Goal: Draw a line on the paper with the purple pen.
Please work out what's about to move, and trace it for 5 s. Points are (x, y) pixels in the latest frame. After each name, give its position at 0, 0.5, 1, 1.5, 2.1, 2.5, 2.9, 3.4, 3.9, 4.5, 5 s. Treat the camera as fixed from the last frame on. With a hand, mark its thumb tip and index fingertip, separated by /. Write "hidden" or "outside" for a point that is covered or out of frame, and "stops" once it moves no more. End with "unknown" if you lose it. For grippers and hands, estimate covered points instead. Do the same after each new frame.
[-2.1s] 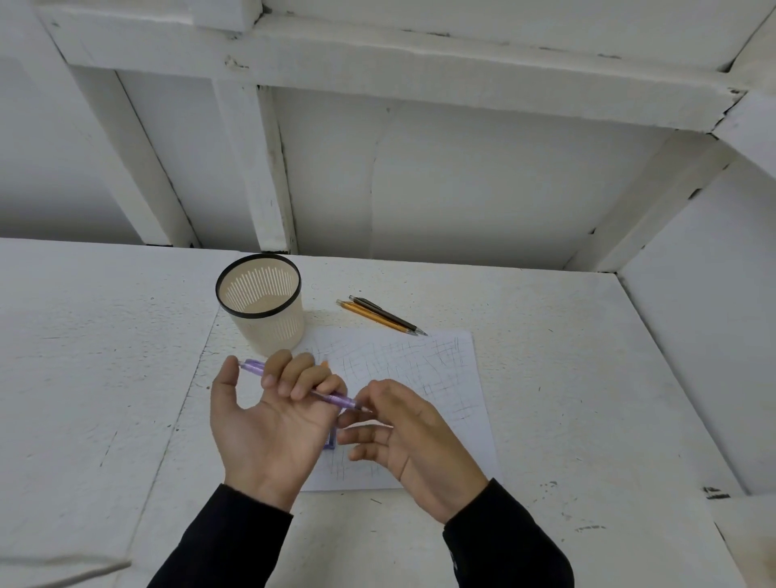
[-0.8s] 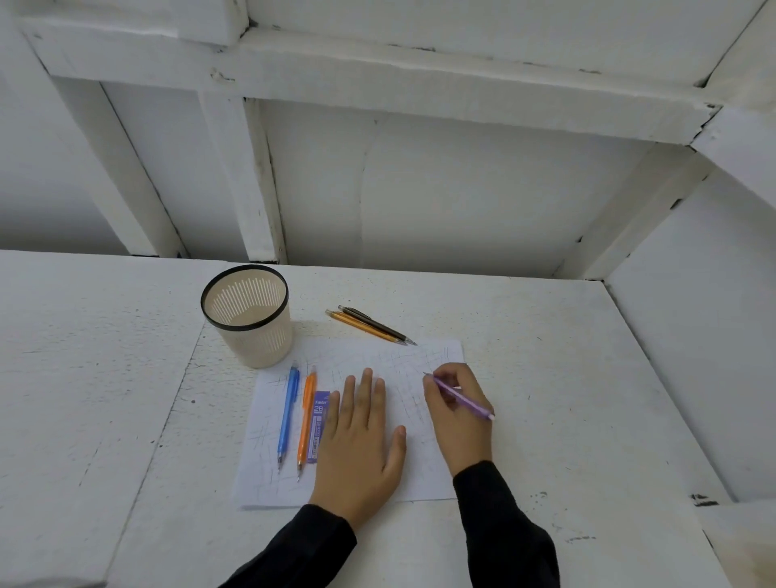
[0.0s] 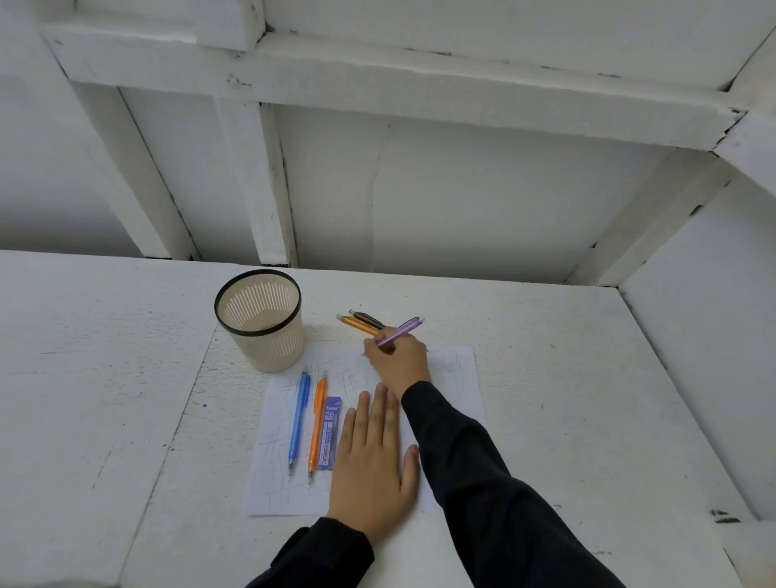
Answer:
purple mechanical pen: (395, 335) (410, 332) (399, 334) (408, 335) (315, 410) (300, 419) (307, 391) stops
purple lead refill case: (330, 433) (330, 433) (330, 433) (330, 433) (330, 433) (330, 433) (330, 433) (342, 422) (348, 424) (330, 413) (323, 407)
left hand: (413, 444)/(389, 399) (413, 442)/(389, 396) (413, 442)/(388, 396) (414, 444)/(388, 398) (300, 391)/(293, 381) (284, 406)/(278, 393) (309, 415)/(294, 398) (330, 417)/(324, 392) (334, 410)/(350, 399) (299, 386)/(301, 377) (304, 371)/(294, 350)
right hand: (368, 339)/(370, 345) (382, 340)/(384, 346) (369, 345)/(373, 350) (377, 344)/(378, 348) (309, 435)/(317, 428) (295, 440)/(314, 410) (333, 399)/(340, 375) (334, 419)/(349, 391) (363, 415)/(359, 390) (364, 410)/(356, 398) (360, 414)/(347, 394)

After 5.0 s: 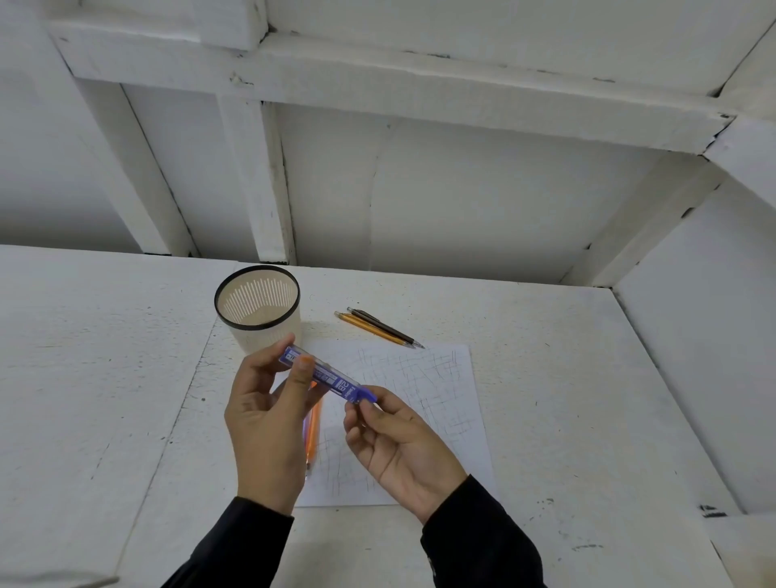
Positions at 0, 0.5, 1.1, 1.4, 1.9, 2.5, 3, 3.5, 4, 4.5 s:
purple lead refill case: (327, 375) (324, 392) (319, 391) (319, 392) (320, 393) (320, 393) (319, 393) (312, 384) (305, 378) (357, 400)
thin pencil lead (needle): hidden hidden (351, 401) (353, 402) (355, 404) (354, 404) (358, 402) (389, 387) (390, 414) (390, 414)
left hand: (303, 364)/(293, 343) (295, 381)/(297, 369) (292, 380)/(294, 371) (291, 380)/(295, 371) (292, 380)/(296, 370) (292, 382)/(297, 373) (294, 384)/(298, 376) (291, 376)/(302, 375) (304, 397)/(318, 368) (348, 419)/(356, 421)
right hand: (357, 407)/(345, 388) (354, 396)/(361, 387) (354, 407)/(364, 385) (352, 407)/(364, 384) (357, 404)/(368, 383) (352, 406)/(365, 385) (360, 407)/(364, 384) (409, 396)/(421, 369) (397, 408)/(404, 387) (359, 380)/(357, 343)

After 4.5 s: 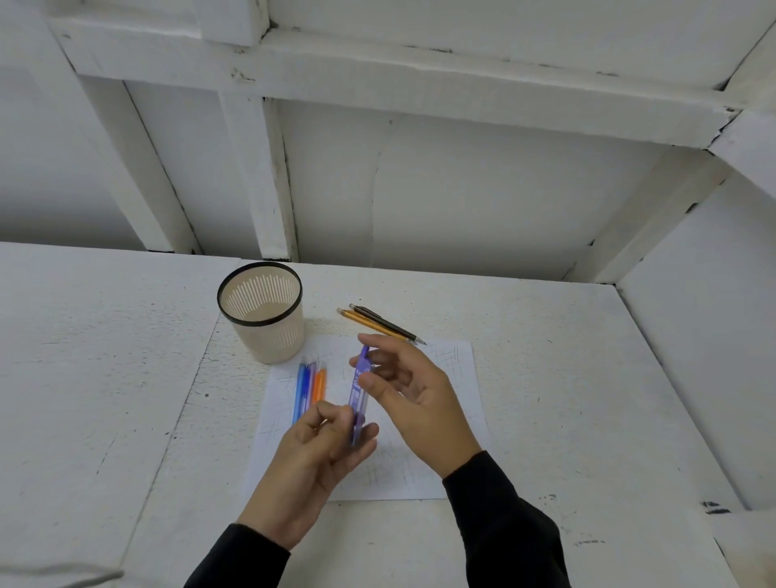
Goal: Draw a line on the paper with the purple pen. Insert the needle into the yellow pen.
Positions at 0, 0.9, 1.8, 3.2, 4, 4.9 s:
yellow mechanical pen: (375, 325) (373, 325) (345, 384) (341, 398) (346, 403) (329, 400)
purple lead refill case: (359, 395) (342, 401) hidden (329, 422) stops
small clear pen cap: hidden (341, 310) (313, 347) (412, 393) hidden hidden
tiny white pen eraser: hidden hidden hidden (369, 390) (384, 398) (353, 435)
left hand: (350, 414)/(358, 416) (351, 415)/(346, 392) (341, 378)/(337, 348) (349, 397)/(350, 388) (364, 406)/(369, 390) (345, 403)/(349, 386)
right hand: (361, 375)/(358, 339) (391, 330)/(396, 316) (364, 401)/(351, 394) (410, 392)/(410, 393) (388, 398)/(387, 399) (392, 428)/(391, 422)

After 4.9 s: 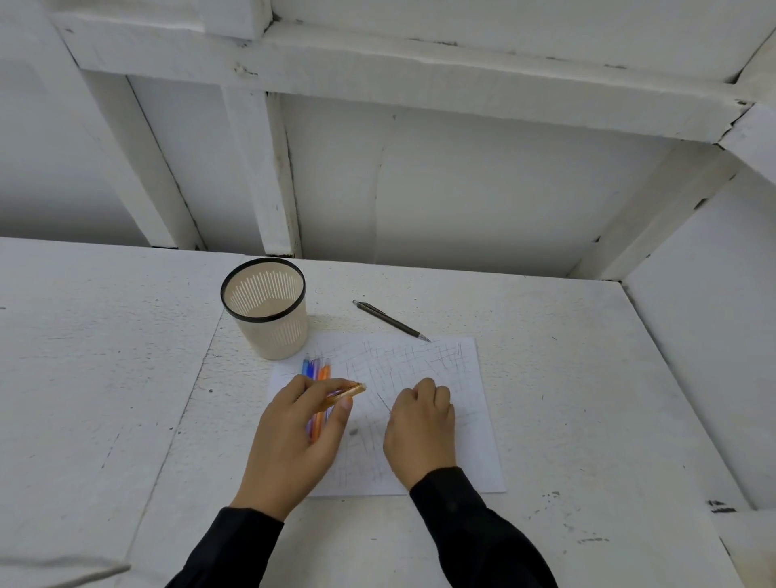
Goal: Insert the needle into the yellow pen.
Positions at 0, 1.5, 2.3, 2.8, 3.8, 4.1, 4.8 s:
yellow mechanical pen: (332, 396) (362, 389) (364, 391) (364, 392) (324, 383) (332, 385) (324, 404)
thin pencil lead (needle): (384, 404) (392, 354) (389, 354) (390, 353) hidden hidden hidden
tiny white pen eraser: (353, 430) (353, 430) (353, 430) (353, 430) (359, 402) (361, 395) (361, 382)
left hand: (348, 400)/(352, 383) (365, 395)/(385, 381) (364, 396)/(386, 382) (364, 400)/(386, 384) (326, 387)/(338, 370) (334, 392)/(346, 379) (343, 398)/(353, 378)
right hand: (395, 425)/(394, 419) (380, 369)/(372, 370) (379, 366)/(372, 366) (380, 367)/(371, 365) (353, 422)/(348, 414) (362, 398)/(359, 397) (364, 386)/(370, 368)

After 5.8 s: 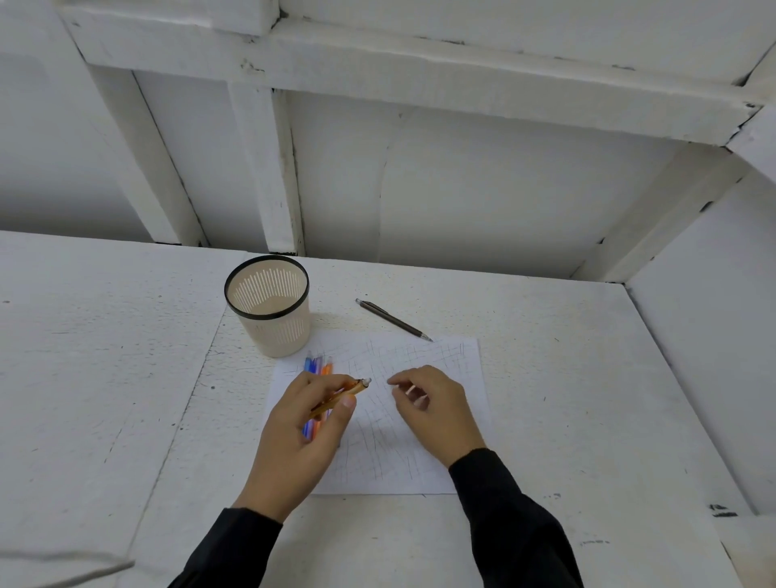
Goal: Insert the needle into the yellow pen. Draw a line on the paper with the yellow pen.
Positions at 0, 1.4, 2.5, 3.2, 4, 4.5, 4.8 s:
yellow mechanical pen: (332, 400) (280, 390) (286, 402) (311, 383) (473, 391) (477, 348) (419, 334)
small clear pen cap: (392, 384) (216, 352) (218, 391) (299, 346) (504, 387) (519, 347) (455, 327)
left hand: (349, 398)/(358, 382) (224, 344)/(263, 393) (218, 372)/(257, 405) (340, 375)/(345, 367) (361, 412)/(338, 370) stops
right hand: (399, 388)/(390, 381) (394, 385)/(369, 396) (367, 412)/(343, 408) (318, 440)/(319, 431) (445, 398)/(448, 391) (446, 341)/(445, 345) (394, 332)/(392, 337)

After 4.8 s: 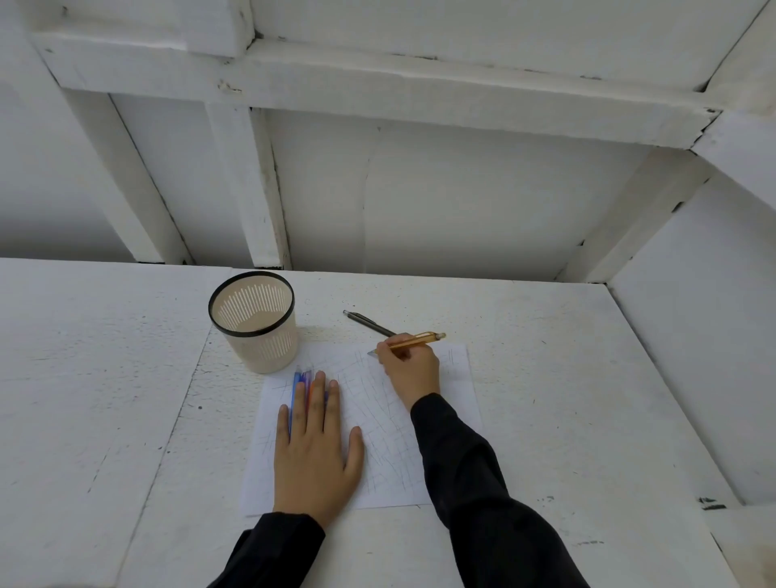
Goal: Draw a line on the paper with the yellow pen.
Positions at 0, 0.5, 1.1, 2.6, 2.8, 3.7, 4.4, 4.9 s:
yellow mechanical pen: (407, 343) (423, 340) (415, 342) (330, 406) (293, 405) (284, 422) stops
purple lead refill case: (325, 430) (325, 430) (325, 430) (325, 430) (326, 430) (329, 430) (361, 378) (358, 406)
small clear pen cap: (443, 335) (460, 332) (451, 337) (332, 364) (298, 362) hidden (287, 372) (287, 372)
left hand: (353, 431)/(328, 386) (354, 430)/(328, 385) (353, 429)/(328, 385) (300, 421)/(277, 376) (271, 425)/(251, 375) (310, 433)/(298, 390) (334, 383)/(339, 365) (355, 399)/(372, 391)
right hand: (383, 342)/(381, 347) (396, 341)/(394, 347) (390, 341)/(388, 345) (308, 429)/(334, 436) (283, 420)/(301, 432) (324, 419)/(338, 388) (373, 392)/(378, 376) (370, 410)/(364, 387)

